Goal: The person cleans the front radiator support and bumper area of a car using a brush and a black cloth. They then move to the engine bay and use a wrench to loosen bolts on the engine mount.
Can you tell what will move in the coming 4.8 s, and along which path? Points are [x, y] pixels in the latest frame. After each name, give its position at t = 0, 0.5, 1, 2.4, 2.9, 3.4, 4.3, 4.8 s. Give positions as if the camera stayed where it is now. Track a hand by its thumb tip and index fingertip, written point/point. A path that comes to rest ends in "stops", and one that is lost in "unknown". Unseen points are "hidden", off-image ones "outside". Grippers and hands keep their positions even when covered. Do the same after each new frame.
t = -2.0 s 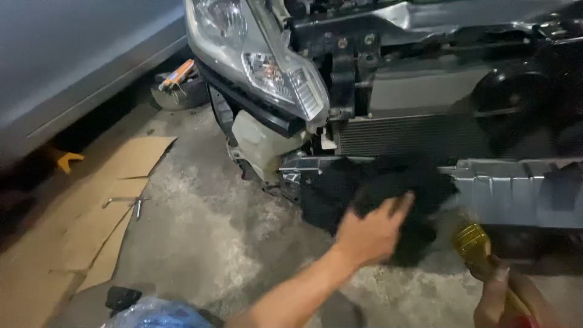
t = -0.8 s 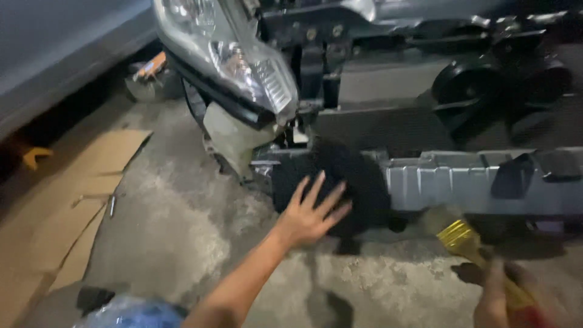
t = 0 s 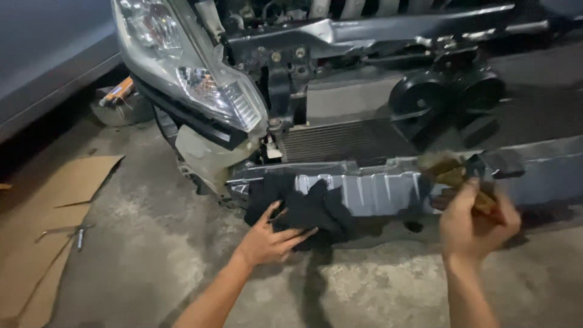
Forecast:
black cloth: [299, 209] [297, 211] [299, 209] [306, 206] [323, 205] [371, 193] [420, 173] [423, 171]
yellow paintbrush with red handle tip: [466, 187] [404, 196] [467, 215] [387, 259] [476, 260] [530, 257] [546, 258] [564, 238]
left hand: [292, 243]/[315, 232] [288, 242]/[314, 232] [290, 243]/[316, 231] [299, 239]/[324, 229] [327, 231]/[354, 224] [373, 227]/[403, 210] [476, 185]/[451, 135] [459, 180]/[439, 139]
right hand: [461, 186]/[475, 193] [410, 201]/[411, 197] [458, 214]/[454, 240] [395, 278]/[394, 291] [462, 273]/[456, 292] [531, 247]/[517, 246] [563, 249]/[548, 246] unknown

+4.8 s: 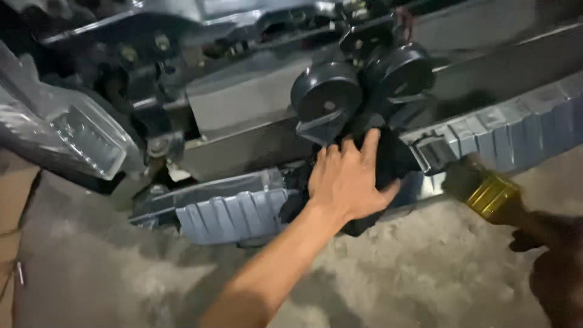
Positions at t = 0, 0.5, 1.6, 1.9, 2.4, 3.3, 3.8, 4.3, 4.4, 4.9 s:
black cloth: [355, 179] [355, 174] [379, 189] [387, 200] [383, 205] [393, 219] [493, 174] [459, 207] [452, 209] [445, 202]
yellow paintbrush with red handle tip: [502, 235] [522, 216] [557, 166] outside [537, 231] [496, 245] outside outside outside [557, 117]
left hand: [393, 187]/[370, 135] [399, 179]/[370, 131] [406, 191]/[395, 160] [418, 207]/[405, 172] [413, 229]/[399, 187] [413, 243]/[431, 219] [498, 215]/[526, 178] [467, 233]/[477, 211] [465, 239]/[471, 218] [454, 236]/[464, 215]

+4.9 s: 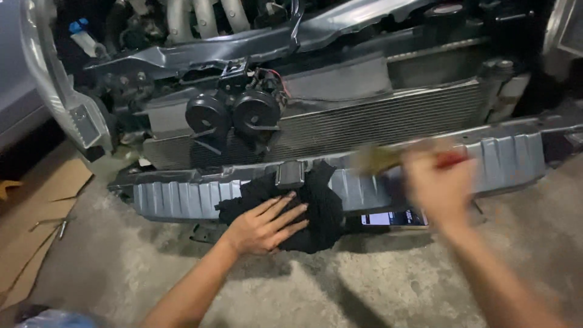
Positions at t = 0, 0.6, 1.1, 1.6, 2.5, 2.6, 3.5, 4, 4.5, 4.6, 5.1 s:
black cloth: [291, 208] [290, 211] [290, 209] [302, 210] [417, 182] [377, 188] [339, 199] [332, 197] stops
yellow paintbrush with red handle tip: [405, 159] [393, 201] [398, 223] [459, 237] [563, 211] outside [495, 150] [505, 136] outside [499, 197] [451, 254]
left hand: [291, 236]/[307, 222] [290, 238]/[311, 223] [286, 233]/[310, 220] [291, 244]/[327, 215] [416, 222]/[435, 174] [378, 228]/[405, 187] [336, 232]/[359, 206] [332, 237]/[357, 207] [331, 243]/[355, 207] [333, 245]/[355, 207] [334, 238]/[354, 204]
right hand: [410, 158]/[431, 157] [412, 197]/[405, 204] [411, 225]/[412, 231] [484, 242]/[487, 254] outside outside [519, 124]/[522, 143] [508, 138]/[511, 156] [570, 153]/[580, 172] [508, 205]/[525, 217] [457, 257]/[459, 258]

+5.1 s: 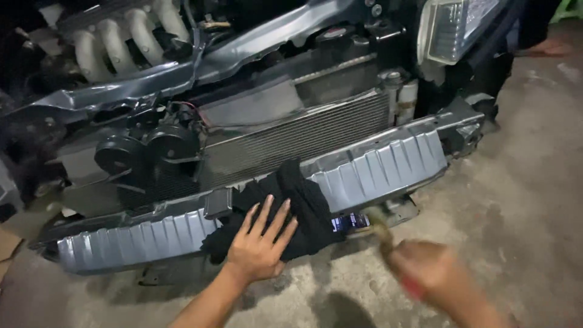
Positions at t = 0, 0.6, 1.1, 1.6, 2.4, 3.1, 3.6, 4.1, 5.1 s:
black cloth: [276, 214] [278, 212] [308, 204] [373, 166] [382, 146] [392, 138] [392, 144] [403, 146] [418, 139]
yellow paintbrush with red handle tip: [392, 251] [439, 229] [390, 256] [479, 234] [547, 160] [515, 86] [513, 87] [531, 85] [523, 90]
left hand: [283, 255]/[295, 219] [288, 253]/[299, 216] [334, 246]/[334, 199] [413, 201]/[393, 148] [436, 126]/[389, 115] [432, 112]/[391, 117] [424, 107]/[385, 111] [422, 119]/[399, 113] [436, 136]/[408, 117]
right hand: [397, 252]/[399, 253] [433, 232]/[439, 248] [401, 264]/[397, 259] [474, 245]/[472, 235] [546, 151]/[533, 159] [497, 107]/[507, 120] [518, 93]/[504, 100] [540, 90]/[515, 88] [547, 100]/[513, 101]

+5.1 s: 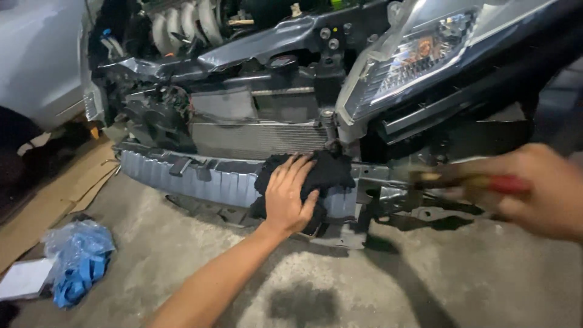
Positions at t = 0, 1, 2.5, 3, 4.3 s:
yellow paintbrush with red handle tip: [460, 180] [440, 162] [492, 161] [483, 173] [476, 187]
right hand: [479, 203]/[444, 187] [448, 176]/[416, 155] [480, 156]/[474, 147] [482, 164]/[472, 158] [476, 180]/[461, 181]

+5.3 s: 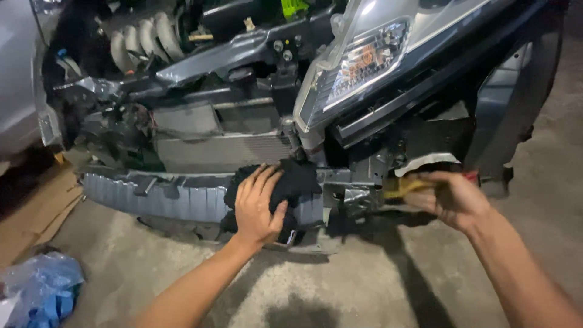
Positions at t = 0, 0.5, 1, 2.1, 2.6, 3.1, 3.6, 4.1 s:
black cloth: [273, 193] [275, 190] [269, 189] [270, 191] [262, 195] stops
yellow paintbrush with red handle tip: [421, 184] [423, 177] [440, 188] [379, 194] [392, 161] [325, 211] [313, 249] [344, 189]
left hand: [286, 199]/[282, 171] [285, 198]/[282, 170] [283, 198]/[279, 170] [284, 197]/[278, 170] [266, 185]/[267, 169] [254, 179]/[261, 174] stops
right hand: [424, 176]/[413, 174] [418, 174]/[412, 175] [432, 183]/[427, 188] [381, 197]/[367, 191] [379, 176]/[378, 171] [334, 241]/[332, 237] [322, 259]/[318, 258] [364, 223]/[345, 210]

